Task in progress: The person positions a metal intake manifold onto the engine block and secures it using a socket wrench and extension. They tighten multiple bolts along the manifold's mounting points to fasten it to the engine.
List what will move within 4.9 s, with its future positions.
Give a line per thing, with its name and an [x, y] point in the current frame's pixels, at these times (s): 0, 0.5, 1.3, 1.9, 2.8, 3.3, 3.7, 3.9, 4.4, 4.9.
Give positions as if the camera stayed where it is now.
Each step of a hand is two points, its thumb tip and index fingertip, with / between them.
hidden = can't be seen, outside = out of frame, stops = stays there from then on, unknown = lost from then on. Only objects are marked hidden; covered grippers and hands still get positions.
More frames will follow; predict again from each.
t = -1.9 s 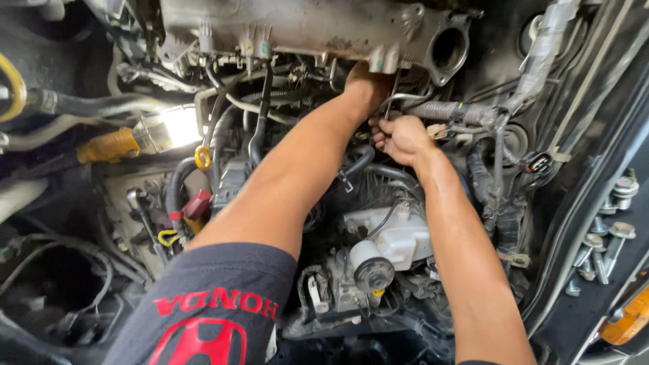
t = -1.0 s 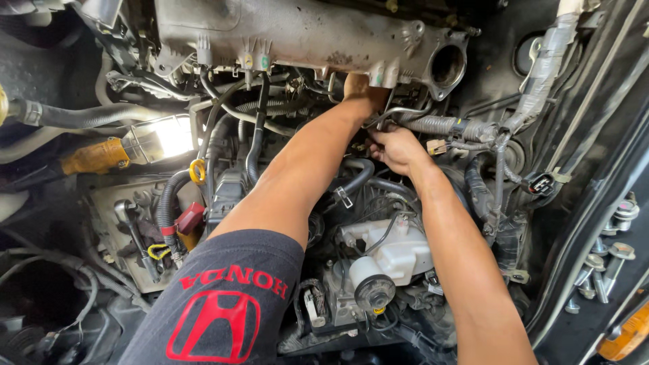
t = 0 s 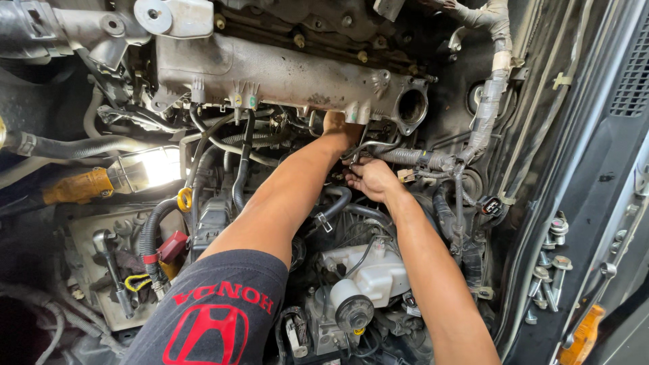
left hand: [362, 127]/[365, 107] [360, 125]/[367, 103] [363, 124]/[366, 102] [357, 132]/[364, 103] [360, 130]/[367, 99] [364, 130]/[366, 100] [364, 130]/[366, 100] [363, 124]/[365, 103] [361, 128]/[364, 104] [363, 122]/[370, 95]

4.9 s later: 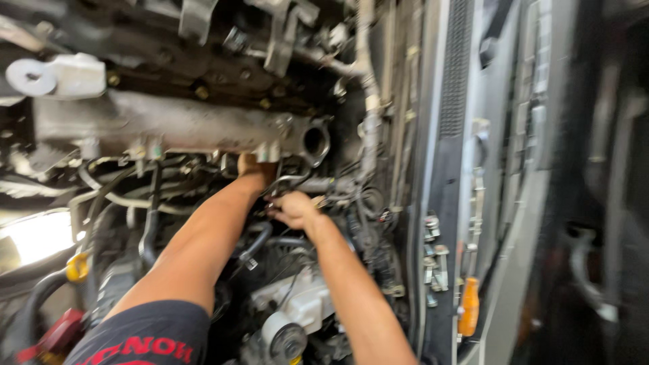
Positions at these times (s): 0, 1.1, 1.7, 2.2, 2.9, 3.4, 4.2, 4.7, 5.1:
left hand: [275, 159]/[278, 135] [266, 151]/[270, 136] [276, 163]/[278, 137] [274, 163]/[279, 135] [277, 162]/[278, 136] [274, 161]/[272, 145] [275, 166]/[272, 154] [278, 163]/[278, 136] [274, 168]/[277, 141]
right hand: [261, 201]/[258, 196] [264, 189]/[258, 188] [268, 194]/[263, 191] [271, 192]/[266, 188] [273, 194]/[266, 189] [271, 193]/[266, 189] [269, 188]/[263, 182] [270, 193]/[263, 189] [270, 193]/[265, 190]

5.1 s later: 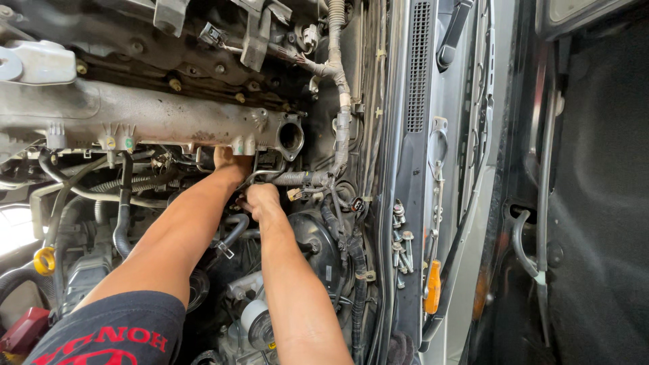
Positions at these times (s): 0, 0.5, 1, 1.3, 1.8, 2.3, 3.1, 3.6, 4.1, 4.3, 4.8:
socket with long steel extension: [253, 168] [253, 168] [254, 168] [253, 169] [253, 181] [261, 182] [261, 201] [270, 240] outside outside outside
left hand: [250, 163]/[253, 136] [255, 156]/[251, 133] [250, 158]/[246, 145] [242, 162]/[236, 150] [246, 160]/[247, 154] [245, 169]/[247, 163] [248, 174]/[245, 175] [236, 177]/[235, 174] outside outside outside
right hand: [246, 188]/[241, 184] [247, 183]/[242, 181] [248, 182]/[242, 178] [243, 184]/[239, 183] [239, 196]/[237, 194] [252, 188]/[251, 199] [263, 214]/[271, 220] [282, 265]/[291, 264] outside outside outside

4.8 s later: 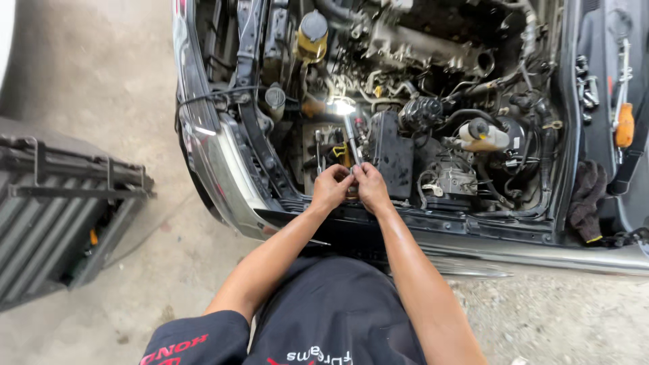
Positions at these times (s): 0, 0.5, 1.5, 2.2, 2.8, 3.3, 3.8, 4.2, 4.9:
socket with long steel extension: [353, 144] [347, 152] [329, 155] [320, 157] [324, 132] hidden hidden hidden hidden
left hand: [353, 176]/[348, 177] [351, 181]/[349, 181] [336, 153]/[342, 159] [324, 160]/[323, 161] [335, 151]/[323, 155] [391, 46]/[365, 46] [397, 27]/[376, 52] [397, 27]/[377, 50] [381, 98]/[370, 84]
right hand: [355, 166]/[353, 174] [350, 170]/[348, 177] [339, 185]/[339, 185] [383, 168]/[377, 161] [593, 98]/[596, 87] [475, 58]/[490, 52] [470, 73]/[478, 69] [474, 73]/[478, 70] [455, 109]/[460, 80]

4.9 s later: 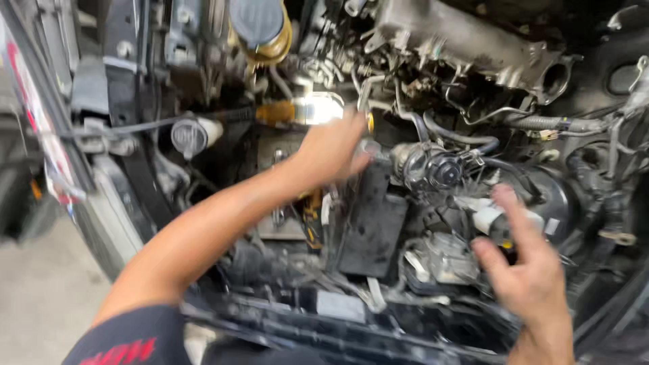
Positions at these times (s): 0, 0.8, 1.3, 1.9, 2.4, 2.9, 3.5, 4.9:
left hand: [367, 152]/[354, 123] [298, 223]/[299, 209] [275, 240]/[268, 232] [278, 219]/[278, 208] [267, 246]/[266, 236] [339, 61]/[365, 73] [344, 29]/[383, 24] [345, 32]/[386, 23]
right hand: [475, 238]/[501, 189] [357, 259]/[355, 232] [333, 281]/[323, 254] [373, 254]/[368, 218] [342, 282]/[335, 253] [386, 249]/[432, 216] [405, 222]/[429, 189] [473, 79]/[457, 48]

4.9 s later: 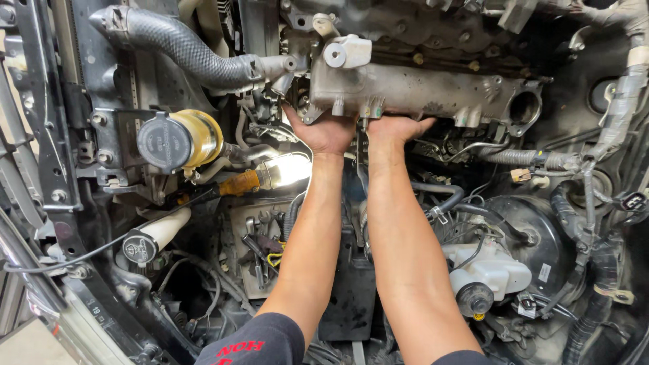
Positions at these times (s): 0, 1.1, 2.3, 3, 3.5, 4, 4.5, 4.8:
cast metal intake manifold: [422, 93] [426, 93] [415, 93] [403, 96] [407, 94] [412, 94] stops
right hand: [436, 116]/[415, 85] [437, 117]/[417, 88] [489, 114]/[468, 81] [484, 101]/[462, 76] [481, 105]/[462, 84] [502, 122]/[483, 91] [497, 120]/[482, 87] [494, 124]/[479, 90]

